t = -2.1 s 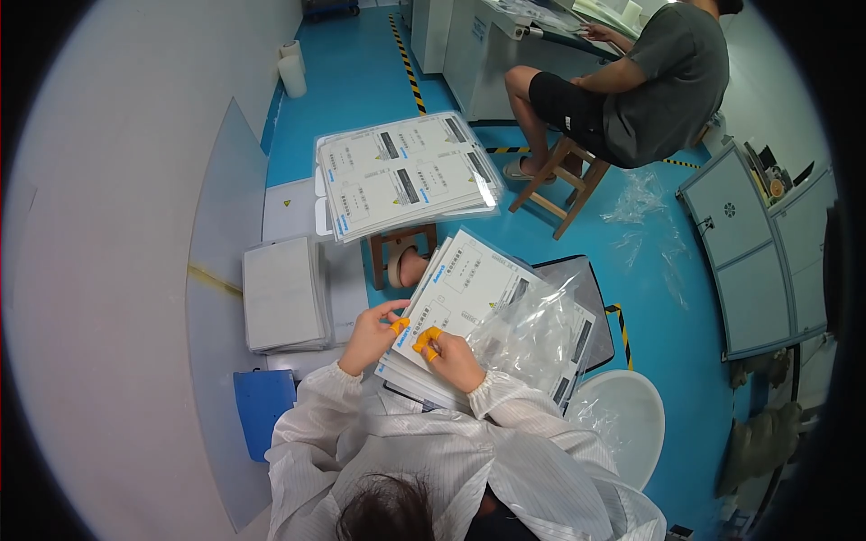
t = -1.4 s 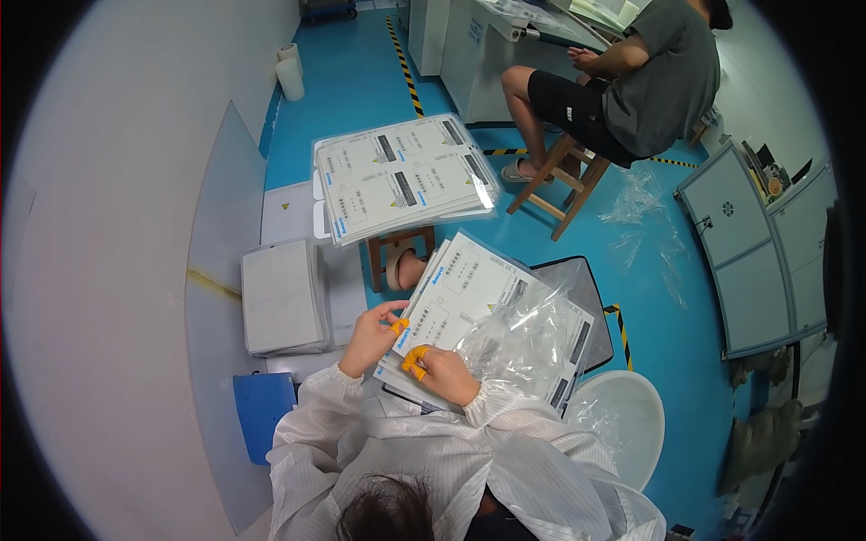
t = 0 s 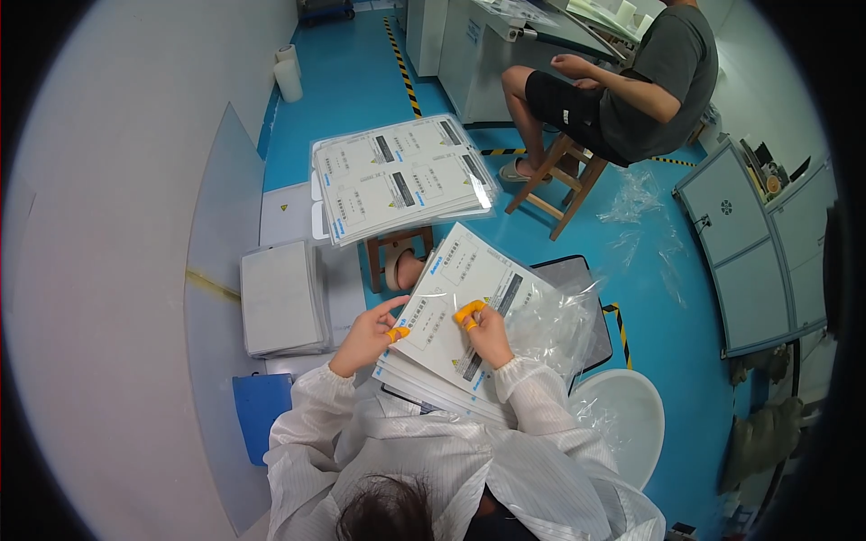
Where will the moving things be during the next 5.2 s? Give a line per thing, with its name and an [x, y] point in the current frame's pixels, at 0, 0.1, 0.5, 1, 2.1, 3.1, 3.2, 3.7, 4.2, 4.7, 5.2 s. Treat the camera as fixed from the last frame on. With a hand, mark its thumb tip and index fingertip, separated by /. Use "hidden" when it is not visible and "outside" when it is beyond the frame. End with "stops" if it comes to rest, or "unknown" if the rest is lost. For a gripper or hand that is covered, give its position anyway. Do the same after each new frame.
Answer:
white printed label sheet: [487, 319] [483, 315] [482, 315] [476, 308] [464, 319] [376, 280] [397, 277] [373, 268] stops
white printed label sheet: hidden hidden hidden hidden [558, 349] [460, 380] [458, 383] [433, 379] stops
clear plastic film: [552, 325] [557, 321] [558, 319] [550, 322] [606, 420] [510, 454] stops
left hand: [403, 339]/[408, 300] [401, 337]/[406, 298] [400, 333]/[406, 296] [410, 301]/[422, 290] [366, 313]/[374, 305] [358, 323]/[358, 315] [350, 301]/[351, 295] [364, 324]/[361, 314] [429, 384]/[432, 372] [411, 392]/[405, 377] [409, 406]/[394, 392]
right hand: [464, 317]/[463, 315] [476, 308]/[476, 306] [484, 309]/[480, 307] [475, 322]/[471, 319] [601, 419]/[610, 417] [530, 405]/[531, 397] [512, 395]/[512, 387] [459, 389]/[457, 380] [438, 396]/[445, 381] [406, 422]/[414, 412] [406, 429]/[418, 414]

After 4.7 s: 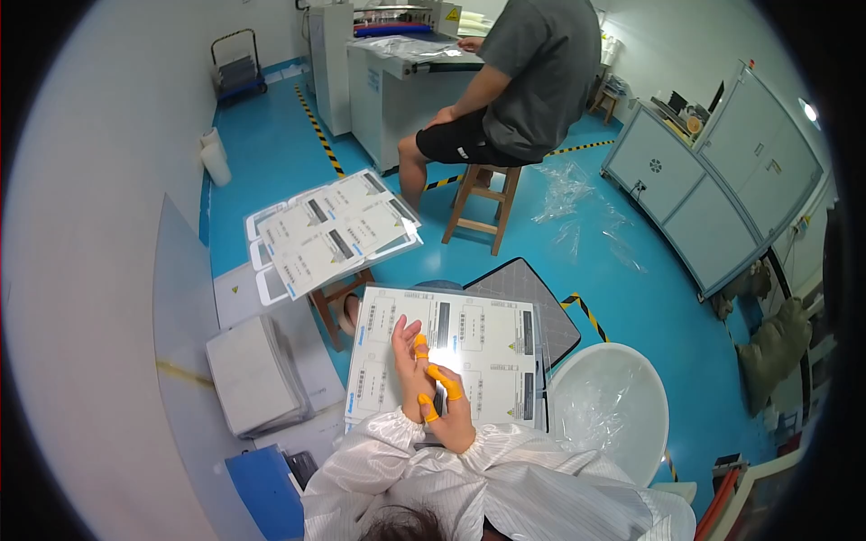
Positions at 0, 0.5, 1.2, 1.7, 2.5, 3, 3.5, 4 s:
left hand: [420, 346]/[405, 320] [422, 357]/[392, 327] [476, 398]/[463, 345] [488, 397]/[465, 333] [484, 397]/[493, 346] [481, 412]/[476, 339] [436, 372]/[389, 313] [428, 358]/[378, 316]
right hand: [424, 399]/[434, 369] [429, 399]/[443, 363] [468, 423]/[497, 363] [460, 430]/[478, 344] [452, 436]/[480, 373] [458, 443]/[485, 399] [454, 448]/[495, 378] [462, 442]/[483, 364]

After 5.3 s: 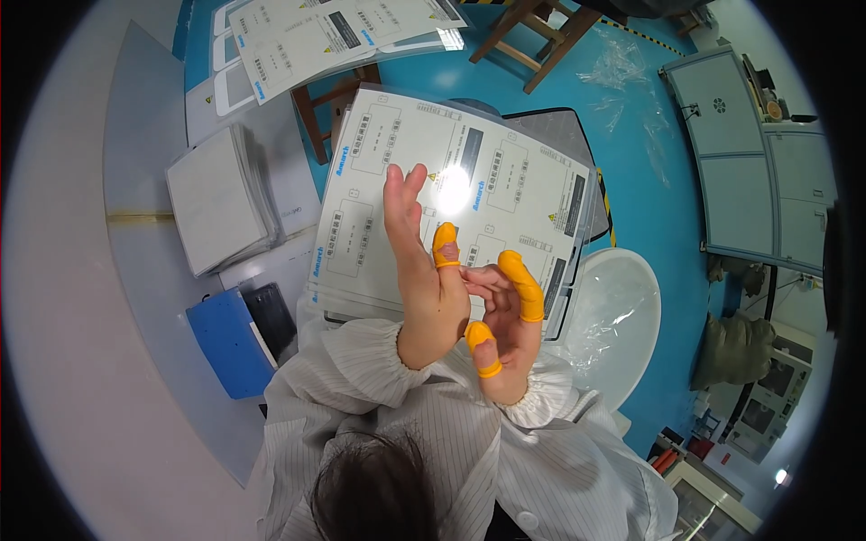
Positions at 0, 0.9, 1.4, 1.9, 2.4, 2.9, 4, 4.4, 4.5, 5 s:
white printed label sheet: [457, 210] [457, 210] [457, 210] [457, 210] [457, 210] [457, 210] [453, 212] [433, 215] [434, 216] [431, 223]
left hand: [444, 237]/[394, 173] [450, 234]/[405, 168] [451, 234]/[404, 169] [451, 235]/[403, 167] [455, 242]/[405, 167] [446, 237]/[404, 169] [320, 285]/[328, 278] [313, 271]/[324, 258] [314, 275]/[324, 259] [318, 277]/[328, 266]
right hand: [477, 333]/[509, 257] [505, 339]/[517, 260] [504, 340]/[515, 260] [509, 337]/[511, 258] [518, 334]/[519, 254] [532, 335]/[511, 266] [380, 293]/[369, 276] [374, 273]/[361, 255] [377, 270]/[365, 253] [358, 295]/[358, 266]

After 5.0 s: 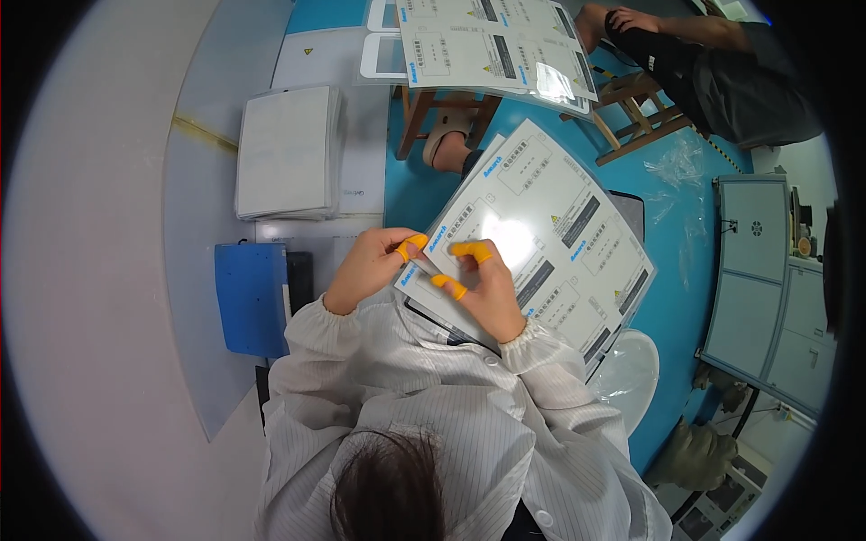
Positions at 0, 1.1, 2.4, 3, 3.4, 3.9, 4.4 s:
white printed label sheet: [548, 245] [564, 251] [507, 18] [524, 20] [513, 19] [523, 22] [509, 22]
clear plastic film: hidden [477, 265] [697, 300] [666, 291] [658, 295] [659, 299] [652, 306]
left hand: [416, 250]/[426, 244] [414, 253]/[420, 255] [388, 44]/[388, 33] [390, 185]/[400, 165] [403, 97]/[411, 109] [398, 83]/[409, 86] [389, 72]/[386, 63]
right hand: [447, 278]/[457, 254] [498, 253]/[495, 243] [726, 380]/[724, 376] [623, 298]/[600, 271] [626, 286]/[609, 280] [619, 280]/[604, 279] [612, 282]/[600, 283]

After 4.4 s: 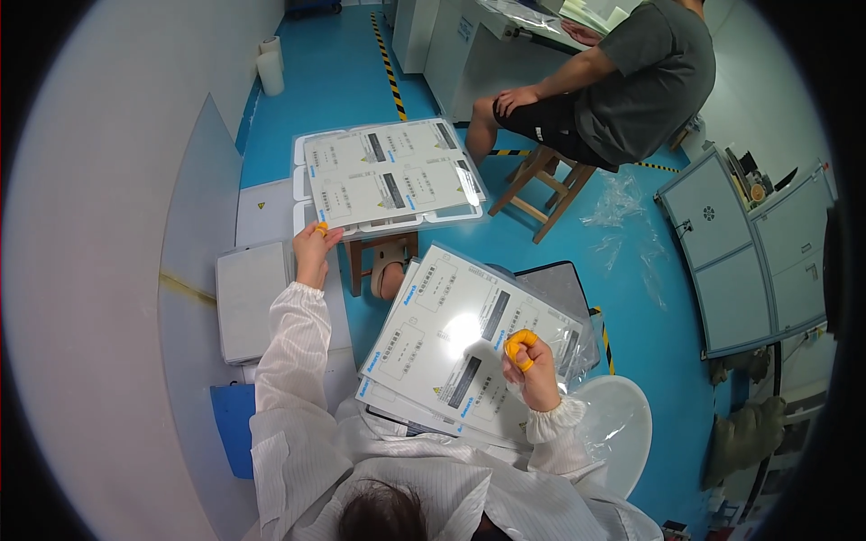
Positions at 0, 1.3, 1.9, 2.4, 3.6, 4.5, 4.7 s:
clear plastic film: [562, 352] [503, 378] [506, 382] [516, 380] [519, 382] stops
left hand: [322, 230]/[319, 221] [367, 369]/[373, 357] [371, 367]/[381, 362] [385, 374]/[392, 359] stops
right hand: [515, 347]/[510, 351] [385, 400]/[393, 380] [378, 400]/[390, 377] [406, 368]/[409, 364] [407, 383]/[411, 373] [395, 400]/[404, 383] [402, 394]/[408, 383]

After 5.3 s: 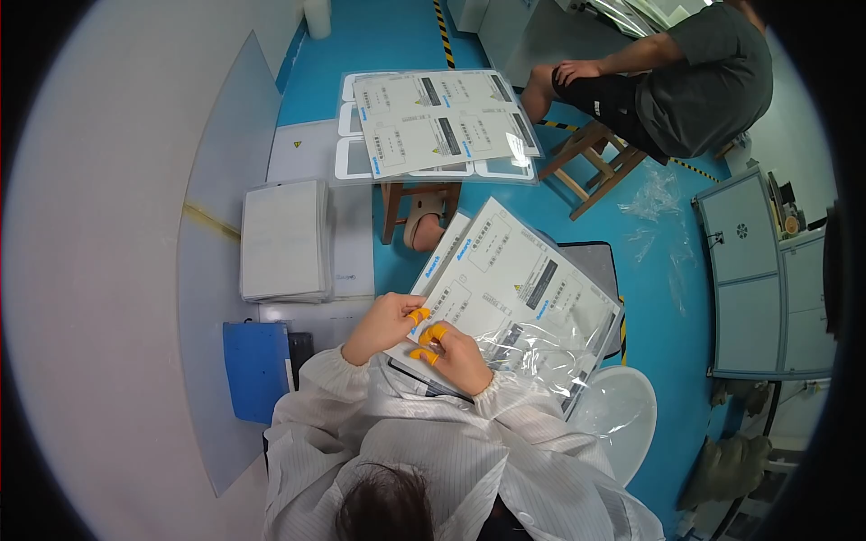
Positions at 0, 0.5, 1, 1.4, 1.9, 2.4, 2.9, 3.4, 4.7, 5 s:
white printed label sheet: [518, 304] [519, 305] [519, 306] [519, 306] [519, 305] [511, 301] [510, 296] [490, 310] [462, 296] [450, 293]
clear plastic film: [548, 356] [548, 357] [547, 358] [556, 355] [556, 356] [598, 387] [605, 392] hidden hidden hidden
clear plastic film: hidden hidden hidden hidden hidden [487, 292] [505, 282] [554, 287] [641, 354] [657, 353]
left hand: [420, 315]/[430, 305] [423, 314]/[431, 305] [422, 315]/[433, 305] [423, 315]/[434, 305] [426, 331]/[442, 303] [409, 323]/[419, 294] [426, 336]/[430, 319] [386, 310]/[391, 312] [360, 304]/[365, 302] [334, 293]/[343, 285]
right hand: [424, 351]/[428, 341] [423, 351]/[427, 343] [425, 352]/[429, 342] [444, 336]/[448, 329] [447, 328]/[448, 321] [531, 294]/[527, 291] [542, 294]/[535, 287] [631, 293]/[628, 283] [715, 369]/[713, 369] [728, 375]/[731, 367]

